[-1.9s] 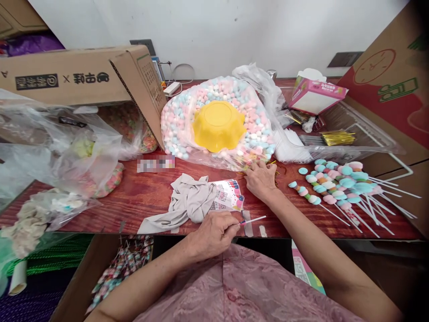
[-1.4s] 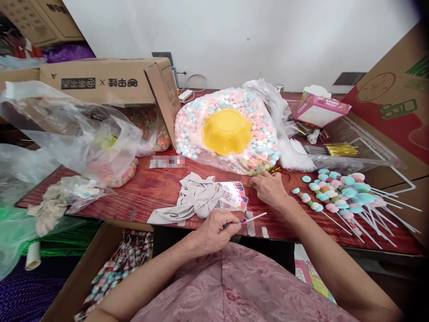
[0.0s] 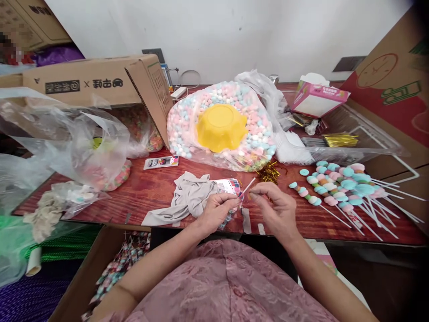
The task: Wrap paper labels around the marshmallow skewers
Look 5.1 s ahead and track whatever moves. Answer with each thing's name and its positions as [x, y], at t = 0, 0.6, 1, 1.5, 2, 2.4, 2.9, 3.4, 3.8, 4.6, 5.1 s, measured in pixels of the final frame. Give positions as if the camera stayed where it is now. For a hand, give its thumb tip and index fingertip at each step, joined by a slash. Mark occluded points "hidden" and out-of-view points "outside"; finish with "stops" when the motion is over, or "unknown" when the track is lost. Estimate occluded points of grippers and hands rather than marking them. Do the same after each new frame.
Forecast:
marshmallow skewer in printed wrapper: [232, 207] [228, 211] [237, 214] [240, 222] [239, 233] [233, 235] [231, 259] [220, 249] [218, 226] [216, 192] [229, 179]
gold twist tie: [247, 193] [246, 201] [245, 205] [242, 209] [244, 219] [242, 217] [248, 250] hidden hidden [225, 189] [250, 177]
left hand: [243, 199]/[242, 206] [234, 210]/[240, 218] [244, 208]/[240, 220] [251, 216]/[248, 225] [250, 225]/[244, 232] [250, 225]/[244, 231] [252, 255]/[245, 258] [240, 264]/[236, 259] [228, 224]/[226, 231] [202, 183]/[227, 207] [232, 185]/[231, 180]
right hand: [254, 193]/[251, 195] [241, 211]/[233, 210] [246, 209]/[244, 195] [248, 219]/[248, 221] [252, 233]/[250, 233] [246, 230]/[246, 233] [257, 250]/[248, 256] [245, 244]/[242, 249] [237, 210]/[237, 218] [233, 199]/[226, 203] [252, 184]/[249, 185]

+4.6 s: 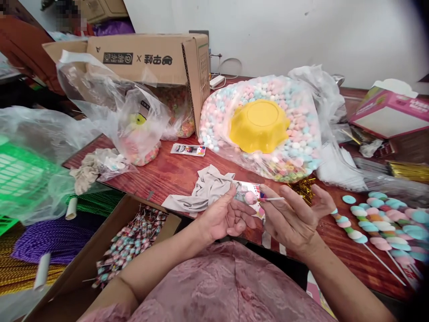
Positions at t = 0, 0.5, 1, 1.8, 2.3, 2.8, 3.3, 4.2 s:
marshmallow skewer in printed wrapper: [247, 196] [269, 186] [243, 209] [251, 213] [261, 200] [273, 186] [273, 187] hidden
gold twist tie: [258, 196] [297, 191] [262, 222] hidden hidden hidden hidden hidden
left hand: [232, 182]/[255, 215] [275, 195]/[271, 189] [267, 202]/[284, 214] [253, 226]/[248, 222] [266, 197]/[272, 186] [277, 186]/[270, 178] [269, 189]/[271, 180] [181, 231]/[191, 222]
right hand: [267, 209]/[258, 211] [297, 200]/[293, 200] [272, 224]/[268, 225] [272, 226]/[267, 224] [278, 194]/[277, 198] [279, 195]/[280, 205] [278, 196]/[272, 201] [346, 235]/[337, 227]

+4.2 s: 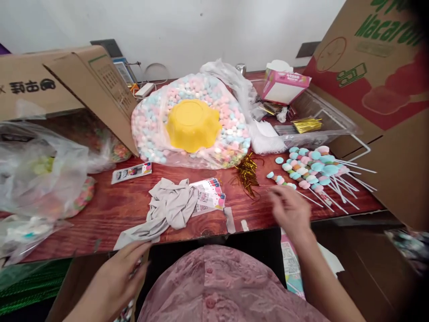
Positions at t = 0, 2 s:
left hand: [142, 269]/[151, 253] [206, 204]/[211, 203]
right hand: [276, 195]/[270, 191] [300, 154]/[304, 161]

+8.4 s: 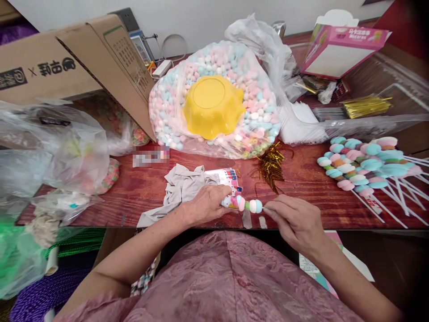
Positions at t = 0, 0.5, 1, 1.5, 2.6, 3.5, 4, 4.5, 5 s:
pastel marshmallow skewer: [241, 204] [236, 204] [234, 207] [236, 208] [250, 204] [241, 210] [241, 212] [230, 191] [229, 191]
clear printed wrapper sleeve: [221, 202] [216, 197] [211, 204] [217, 206] [229, 209] [228, 210] [205, 216] [208, 164] [205, 171]
left hand: [234, 208]/[228, 202] [219, 195]/[219, 194] [235, 225]/[229, 212] [227, 213]/[225, 208] [238, 232]/[243, 205] [240, 231]/[246, 214] [239, 202]/[253, 188] [217, 161]/[219, 162] [211, 156]/[212, 171]
right hand: [271, 209]/[268, 214] [264, 214]/[267, 222] [271, 208]/[259, 210] [268, 215]/[262, 220] [275, 202]/[278, 211] [272, 210]/[271, 219] [265, 213]/[272, 228] [250, 206]/[248, 214] [252, 208]/[248, 206]

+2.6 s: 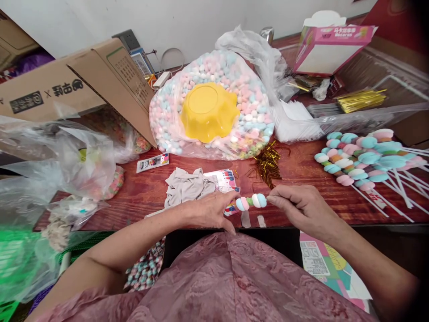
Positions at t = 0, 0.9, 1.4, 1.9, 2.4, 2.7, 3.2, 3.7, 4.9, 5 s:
pastel marshmallow skewer: [245, 203] [237, 209] [235, 210] [224, 190] [223, 190] [214, 195] [216, 187] stops
clear printed wrapper sleeve: [227, 208] [225, 209] [200, 215] [199, 165] [197, 172] [191, 174] [192, 169] [192, 167] [199, 169] [199, 168]
left hand: [235, 230]/[240, 205] [237, 230]/[242, 213] [229, 199]/[247, 186] [206, 161]/[211, 163] [203, 158]/[206, 171] [194, 157]/[199, 170] [201, 159]/[202, 164] [203, 161]/[203, 172] [202, 164]/[210, 173] [199, 165]/[210, 173]
right hand: [269, 199]/[272, 209] [267, 207]/[267, 217] [259, 211]/[267, 225] [245, 204]/[244, 212] [247, 207]/[244, 204] [233, 209]/[234, 224] [243, 208]/[233, 199] [240, 205]/[238, 207] [239, 209]/[233, 211] [239, 207]/[235, 209]

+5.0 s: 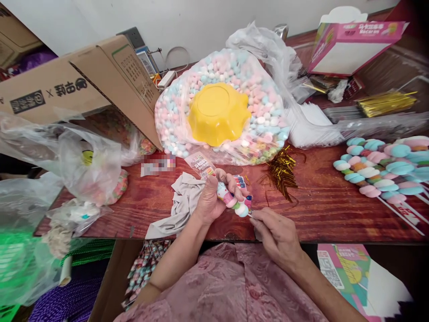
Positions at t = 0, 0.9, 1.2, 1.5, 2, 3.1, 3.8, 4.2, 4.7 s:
pastel marshmallow skewer: [232, 200] [237, 202] [237, 198] [232, 189] [231, 192] [232, 195] [229, 196] stops
clear printed wrapper sleeve: [212, 177] [217, 180] [224, 181] [225, 183] [225, 187] [226, 190] stops
left hand: [214, 175]/[223, 182] [223, 180]/[230, 188] [235, 189]/[242, 195] [230, 187]/[239, 179] [231, 174]/[230, 190] [214, 166]/[226, 184] [206, 167]/[223, 188] [211, 170]/[228, 188] [216, 174]/[230, 188]
right hand: [255, 220]/[250, 222] [255, 223]/[250, 224] [250, 219]/[243, 219] [251, 210]/[246, 212] [251, 208]/[246, 212] [258, 209]/[248, 207] [246, 207]/[253, 221] [247, 209]/[241, 213] [252, 210]/[246, 212]

